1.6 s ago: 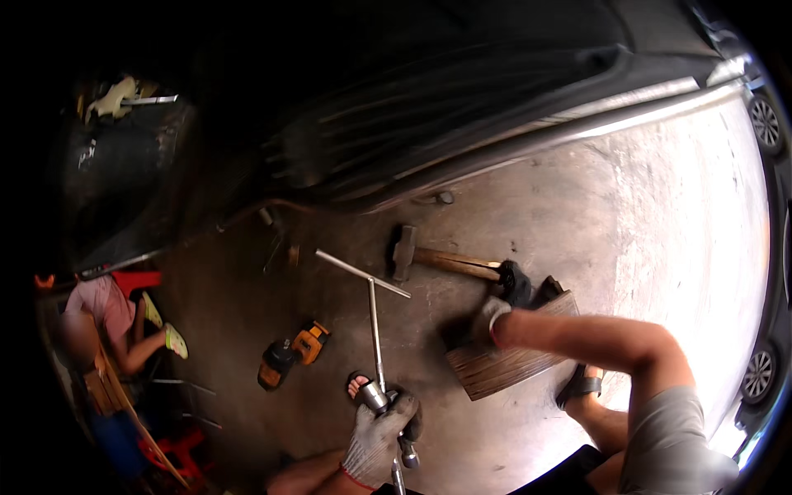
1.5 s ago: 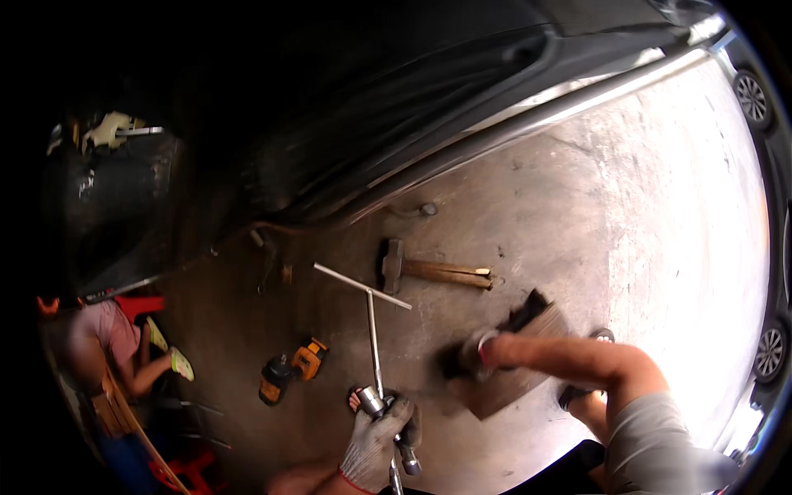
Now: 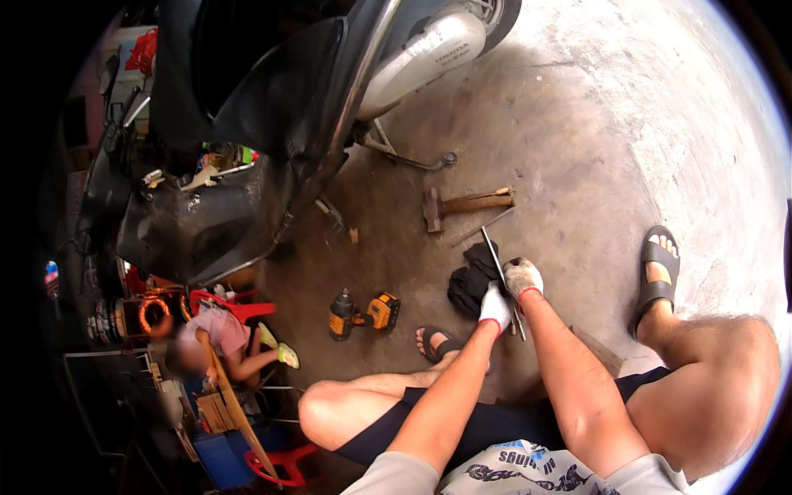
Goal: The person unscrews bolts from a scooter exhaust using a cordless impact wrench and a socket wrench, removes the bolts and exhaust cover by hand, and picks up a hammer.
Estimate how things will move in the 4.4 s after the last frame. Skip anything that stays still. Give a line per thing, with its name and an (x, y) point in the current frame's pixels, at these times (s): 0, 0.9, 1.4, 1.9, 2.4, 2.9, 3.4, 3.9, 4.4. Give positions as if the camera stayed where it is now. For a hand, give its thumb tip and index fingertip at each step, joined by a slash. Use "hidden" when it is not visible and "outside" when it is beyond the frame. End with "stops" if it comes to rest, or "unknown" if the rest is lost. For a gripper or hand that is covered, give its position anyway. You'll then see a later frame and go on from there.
orange and black cordless impact wrench: (361, 316) (361, 316) (361, 316) (361, 316) (361, 316) (361, 316) (361, 316) (386, 307) (440, 241)
steel socket extension bar: hidden (489, 304) (485, 289) (482, 272) (426, 306) (408, 314) (340, 303) (346, 286) (349, 252)
stepped steel socket: hidden (507, 296) (502, 282) (496, 266) (435, 305) (420, 310) (344, 285) (353, 263) (325, 220)
left hand: (511, 287)/(513, 282) (336, 313)/(322, 299) (508, 299)/(499, 295) (482, 281)/(481, 273) (416, 316)/(409, 310) (396, 328)/(391, 315) (356, 318)/(334, 303) (370, 305)/(354, 295) (331, 228)/(339, 228)
right hand: (507, 264)/(509, 266) (521, 266)/(523, 265) (530, 286)/(540, 275) (489, 270)/(489, 268) (423, 309)/(435, 312) (391, 294)/(400, 302) (443, 269)/(447, 264) (423, 310)/(405, 276) (430, 271)/(427, 238)

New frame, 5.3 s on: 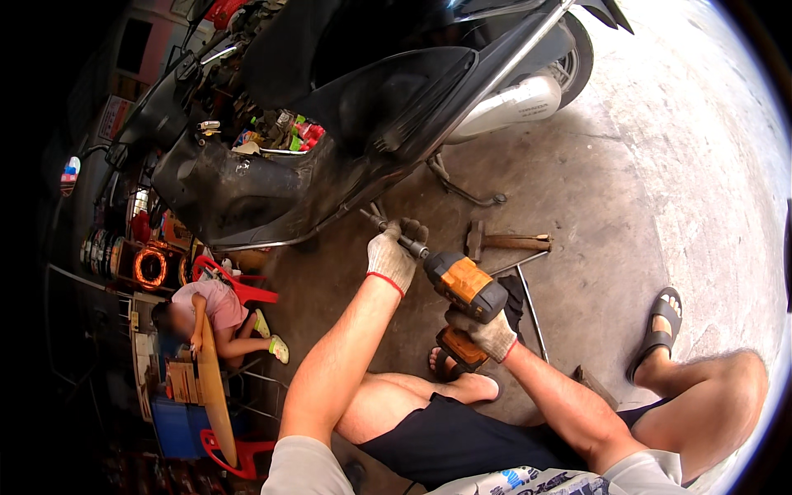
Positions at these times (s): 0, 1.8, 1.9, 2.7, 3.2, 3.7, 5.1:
orange and black cordless impact wrench: (465, 295) (490, 279) (489, 280) (463, 290) (445, 272) (440, 267) (439, 274)
steel socket extension bar: (411, 245) (429, 243) (430, 244) (449, 191) (445, 177) stops
stepped steel socket: (377, 222) (394, 232) (394, 233) (444, 165) (442, 156) stops
left hand: (392, 217)/(403, 220) (433, 232)/(449, 237) (433, 232)/(449, 237) (460, 190)/(464, 200) (450, 177)/(456, 189) (448, 168)/(452, 181) (447, 170)/(456, 188)
right hand: (450, 320)/(450, 303) (479, 290)/(483, 278) (478, 292)/(482, 280) (461, 261)/(464, 251) (450, 244)/(449, 234) (454, 238)/(444, 229) (450, 256)/(464, 236)

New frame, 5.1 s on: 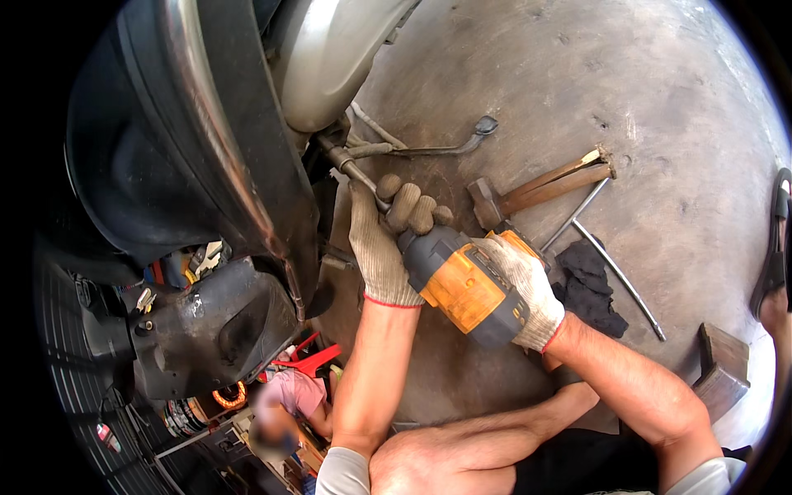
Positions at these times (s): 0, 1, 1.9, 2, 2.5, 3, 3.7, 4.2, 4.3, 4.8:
orange and black cordless impact wrench: (465, 287) (546, 173) (557, 163) (557, 167) (566, 172) (510, 220) (498, 224) (506, 219) (506, 226) (529, 262)
steel socket extension bar: (370, 186) (471, 63) (472, 57) (470, 57) (481, 66) (428, 128) (418, 125) (424, 125) (426, 129) (429, 139)
stepped steel socket: (338, 157) (434, 23) (430, 25) (430, 25) (436, 28) (397, 89) (384, 89) (387, 90) (390, 92) (391, 100)
left hand: (352, 176)/(388, 199) (462, 38)/(494, 59) (466, 41)/(500, 56) (465, 38)/(495, 59) (468, 46)/(502, 69) (416, 113)/(455, 124) (409, 108)/(444, 124) (415, 106)/(448, 124) (410, 110)/(448, 128) (418, 127)/(463, 152)
right hand: (461, 297)/(463, 252) (512, 215)/(518, 182) (520, 202)/(518, 183) (519, 204)/(517, 183) (528, 210)/(528, 190) (486, 259)/(486, 226) (469, 264)/(468, 230) (472, 263)/(474, 228) (475, 261)/(476, 227) (506, 266)/(487, 237)

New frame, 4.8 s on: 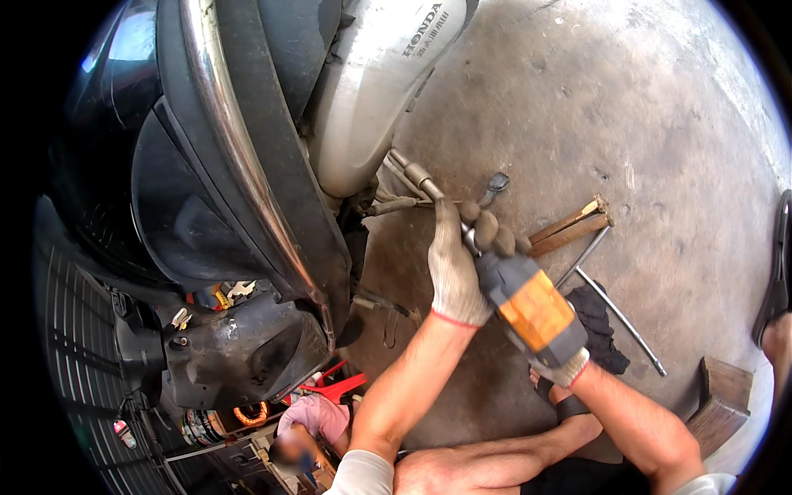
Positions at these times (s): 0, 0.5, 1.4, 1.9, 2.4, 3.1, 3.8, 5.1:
orange and black cordless impact wrench: (531, 308) (449, 314) (446, 308) (449, 306) (466, 328) (507, 235) (503, 234) (501, 227)
steel socket extension bar: (444, 205) (349, 188) (342, 175) (345, 175) (357, 190) (376, 85) (375, 80) (377, 75)
stepped steel socket: (412, 171) (321, 153) (320, 150) (324, 151) (325, 150) (347, 62) (350, 56) (353, 49)
left hand: (434, 198)/(471, 220) (331, 182)/(363, 198) (323, 167)/(345, 198) (330, 164)/(349, 200) (339, 182)/(371, 213) (350, 86)/(390, 92) (356, 82)/(372, 91) (355, 75)/(378, 82)
right hand: (511, 312)/(496, 286) (437, 344)/(442, 291) (434, 332)/(439, 289) (438, 333)/(446, 288) (457, 335)/(466, 283) (485, 274)/(492, 234) (477, 276)/(483, 226) (507, 243)/(513, 197)

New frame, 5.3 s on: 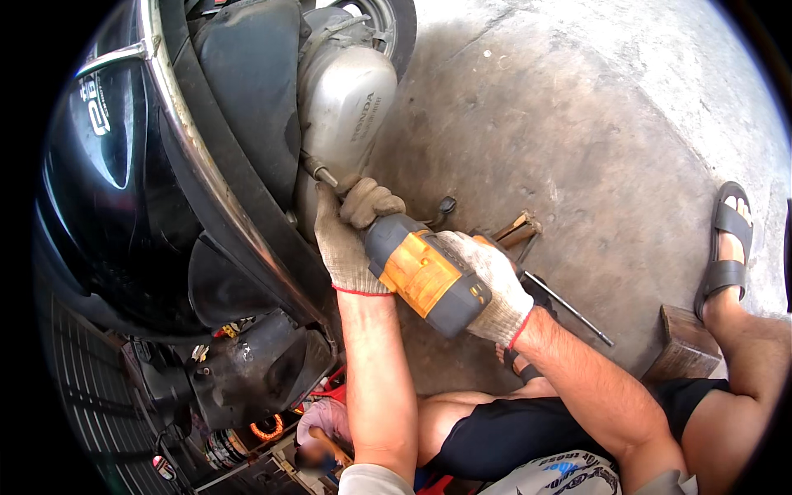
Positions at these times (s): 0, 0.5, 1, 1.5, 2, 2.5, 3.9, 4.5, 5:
orange and black cordless impact wrench: (427, 272) (434, 282) (474, 265) (509, 160) (510, 159) (519, 148) (535, 190) (516, 176) (520, 172)
steel socket extension bar: (333, 183) (336, 192) (362, 179) (410, 79) (419, 75) (415, 69) (463, 127) (454, 114) (452, 104)
stepped steel socket: (313, 166) (312, 171) (329, 155) (364, 51) (375, 46) (371, 47) (427, 101) (424, 90) (429, 88)
left hand: (318, 178)/(337, 192) (321, 187)/(342, 200) (341, 171)/(375, 177) (391, 64)/(427, 68) (396, 53)/(426, 60) (394, 54)/(432, 62) (448, 110)/(477, 122) (436, 95)/(463, 106) (429, 87)/(456, 99)
right hand: (429, 284)/(429, 249) (436, 289)/(438, 257) (465, 276)/(465, 234) (483, 203)/(486, 165) (472, 205)/(474, 174) (487, 191)/(492, 167) (512, 218)/(516, 198) (494, 210)/(496, 184) (490, 204)/(491, 184)

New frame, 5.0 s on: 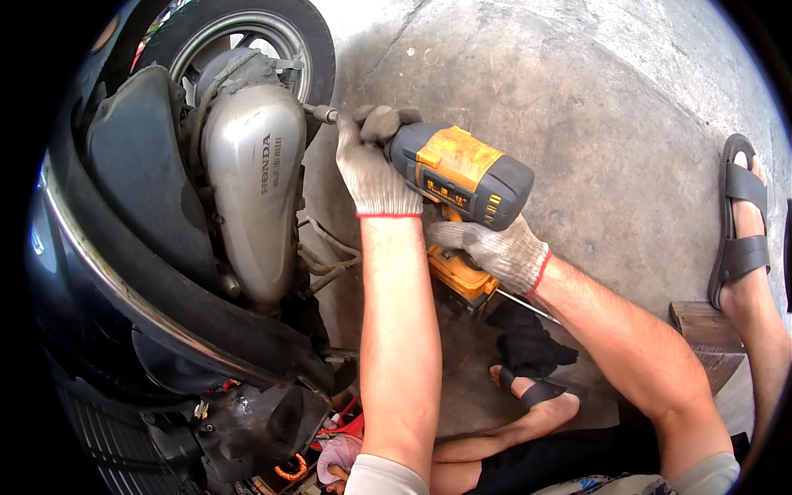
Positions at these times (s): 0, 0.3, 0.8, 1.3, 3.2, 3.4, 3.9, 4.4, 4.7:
orange and black cordless impact wrench: (458, 184) (456, 174) (460, 166) (480, 178) (448, 128) (447, 113) (450, 130) (453, 124) (515, 190)
steel socket extension bar: (353, 123) (353, 117) (355, 120) (366, 124) (283, 85) (276, 87) (276, 93) (268, 89) (314, 107)
stepped steel socket: (321, 113) (318, 110) (314, 112) (319, 113) (219, 101) (219, 102) (222, 102) (224, 101) (230, 97)
left hand: (327, 110)/(356, 116) (343, 106)/(371, 104) (330, 112)/(376, 106) (341, 115)/(380, 111) (260, 77)/(274, 77) (254, 80)/(273, 75) (256, 83)/(274, 81) (256, 83)/(271, 84) (268, 120)/(308, 118)
right hand: (426, 233)/(426, 207) (430, 226)/(428, 204) (440, 215)/(437, 191) (459, 229)/(456, 197) (413, 213)/(408, 162) (415, 198)/(405, 152) (417, 205)/(418, 171) (423, 202)/(414, 156) (466, 254)/(463, 219)

